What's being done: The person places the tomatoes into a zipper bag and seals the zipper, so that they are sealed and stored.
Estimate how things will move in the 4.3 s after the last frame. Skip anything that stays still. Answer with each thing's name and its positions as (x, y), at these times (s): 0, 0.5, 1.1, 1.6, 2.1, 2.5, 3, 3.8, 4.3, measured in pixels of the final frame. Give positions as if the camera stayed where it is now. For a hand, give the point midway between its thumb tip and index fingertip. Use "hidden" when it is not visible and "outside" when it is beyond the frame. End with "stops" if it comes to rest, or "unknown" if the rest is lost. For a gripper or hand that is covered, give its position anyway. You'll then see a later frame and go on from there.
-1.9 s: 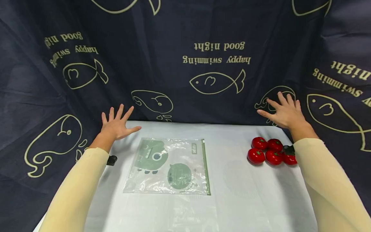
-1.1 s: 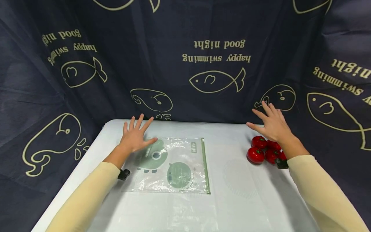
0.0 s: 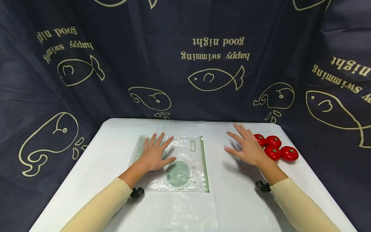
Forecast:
left hand: (174, 148) (181, 153) (188, 158) (188, 162) (187, 164) (187, 165) (186, 165) (186, 165) (192, 165)
right hand: (228, 142) (219, 150) (209, 154) (204, 157) (202, 158) (205, 157) (204, 163) stops

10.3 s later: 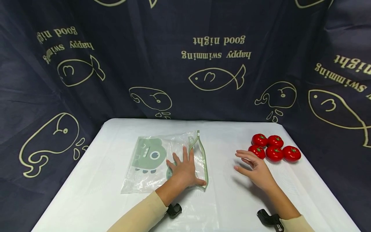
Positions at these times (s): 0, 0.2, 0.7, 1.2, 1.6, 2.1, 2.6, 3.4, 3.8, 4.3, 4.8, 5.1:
right hand: (237, 162) (244, 161) (264, 158) (280, 153) (290, 151) (294, 148) (295, 148) (294, 148) (294, 149) (295, 150) (299, 150) (300, 151)

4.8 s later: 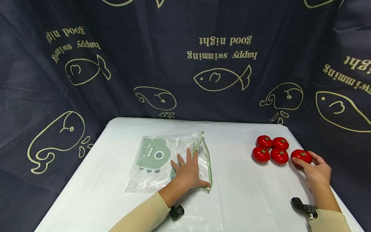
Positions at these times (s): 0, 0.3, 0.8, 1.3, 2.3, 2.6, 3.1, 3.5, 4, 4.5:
red tomato: (301, 159) (302, 159) (298, 158) (282, 159) (249, 158) (241, 157) (228, 156) (220, 155) (213, 155) (208, 153)
right hand: (305, 153) (306, 154) (302, 156) (285, 157) (253, 158) (245, 158) (232, 156) (224, 156) (216, 155) (211, 153)

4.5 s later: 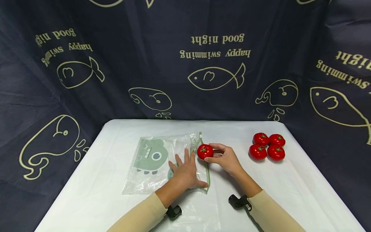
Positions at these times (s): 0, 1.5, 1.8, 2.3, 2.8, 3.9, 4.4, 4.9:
red tomato: (205, 152) (197, 150) (196, 149) stops
right hand: (208, 152) (202, 151) (201, 151) (201, 151) (204, 153) (247, 155) (269, 154) (279, 151)

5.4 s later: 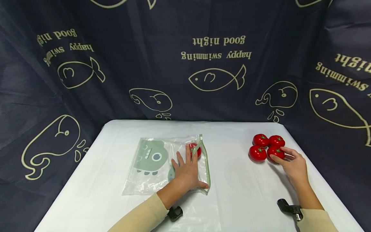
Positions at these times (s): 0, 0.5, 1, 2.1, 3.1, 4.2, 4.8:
red tomato: (276, 153) (276, 154) (276, 154) (276, 158) (272, 162) (251, 163) (235, 162)
right hand: (278, 152) (278, 151) (278, 153) (279, 155) (275, 160) (255, 162) (239, 161)

